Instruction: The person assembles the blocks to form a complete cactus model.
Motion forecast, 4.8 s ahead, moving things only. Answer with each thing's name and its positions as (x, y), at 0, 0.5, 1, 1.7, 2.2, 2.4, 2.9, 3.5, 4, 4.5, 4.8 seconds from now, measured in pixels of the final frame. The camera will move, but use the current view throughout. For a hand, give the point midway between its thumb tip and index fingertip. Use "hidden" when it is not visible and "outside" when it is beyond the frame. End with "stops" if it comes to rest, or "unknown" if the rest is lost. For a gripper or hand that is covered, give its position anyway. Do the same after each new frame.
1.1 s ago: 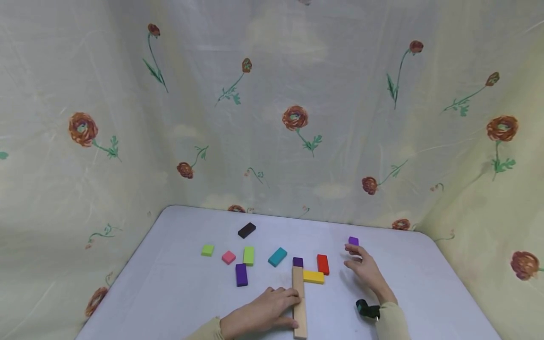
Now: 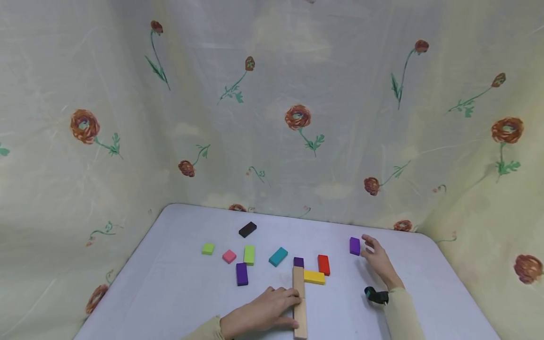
bright purple rectangular block: (355, 246) (355, 245) (355, 245) (351, 246) (338, 244) (332, 243) (324, 244) stops
right hand: (362, 238) (358, 239) (358, 240) (354, 240) (341, 239) (337, 238) (329, 239) (326, 240) (326, 241) (329, 238) (331, 234)

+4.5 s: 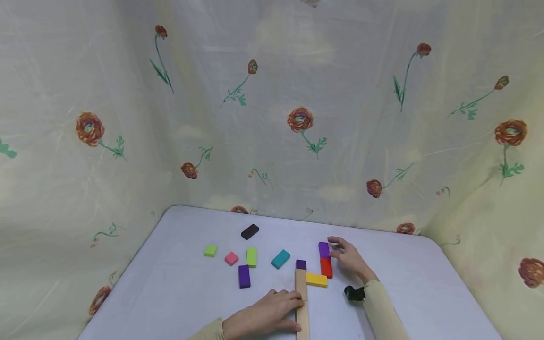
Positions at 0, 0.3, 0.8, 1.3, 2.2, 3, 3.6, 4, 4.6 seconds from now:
teal rectangular block: (280, 259) (280, 259) (280, 259) (280, 259) hidden (281, 259) (280, 256) (286, 247) (298, 246)
left hand: (308, 309) (308, 309) (308, 308) (308, 308) (299, 264) (288, 252) (287, 250) (293, 241) (304, 240)

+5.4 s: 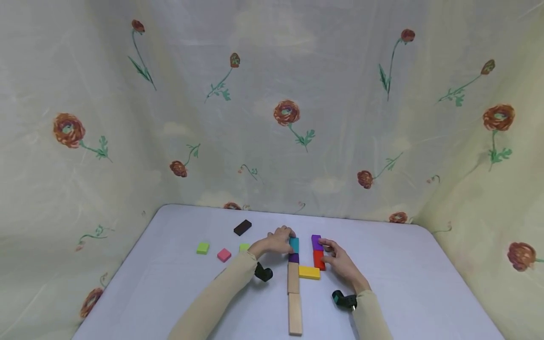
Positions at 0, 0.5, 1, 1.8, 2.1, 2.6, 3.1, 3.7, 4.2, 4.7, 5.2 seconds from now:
dark brown rectangular block: (242, 228) (242, 228) (242, 228) (242, 228) (242, 228) (244, 228) (246, 228) (245, 228) (254, 228) (269, 227) (283, 228)
left hand: (299, 240) (299, 240) (297, 237) (259, 216) (253, 220) (252, 222) (253, 225) (252, 224) (260, 222) (275, 222) (288, 223)

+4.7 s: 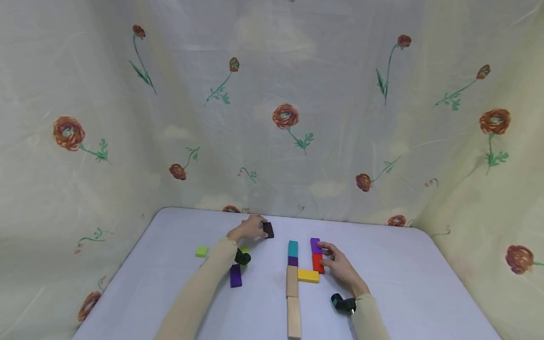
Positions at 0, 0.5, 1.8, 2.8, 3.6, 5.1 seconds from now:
dark brown rectangular block: (268, 230) (282, 231) (293, 234) stops
left hand: (273, 225) (287, 225) (298, 228) (297, 228) (273, 243) (231, 251)

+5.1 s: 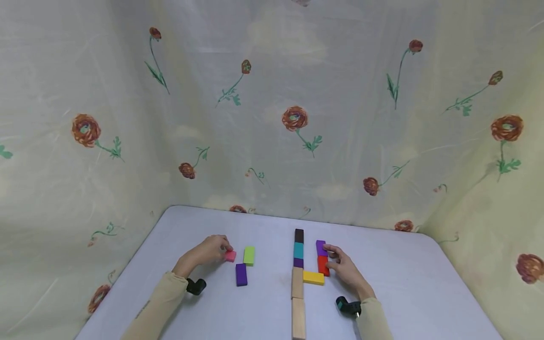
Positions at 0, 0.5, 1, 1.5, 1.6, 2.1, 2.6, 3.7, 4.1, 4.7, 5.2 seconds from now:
small pink square block: (230, 256) (235, 245) (248, 235) (265, 232) (269, 231) (283, 228) (293, 223) (300, 226) stops
left hand: (237, 250) (242, 239) (255, 232) (271, 228) (274, 227) (287, 224) (297, 222) (303, 221) (302, 222) (295, 232) (288, 250)

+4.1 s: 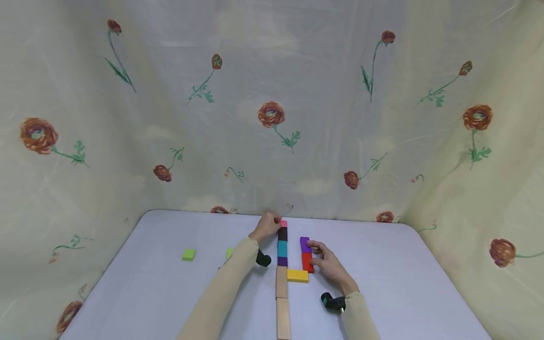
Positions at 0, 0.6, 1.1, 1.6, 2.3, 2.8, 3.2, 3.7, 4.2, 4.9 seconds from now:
lime green rectangular block: (230, 253) (230, 253) (230, 253) (230, 253) (231, 255) (232, 255) (241, 256) (243, 257) (254, 255) (266, 253)
left hand: (286, 219) (279, 230) (271, 249) (256, 260) (239, 251) (240, 254) (245, 250) (248, 250) (259, 248) (271, 246)

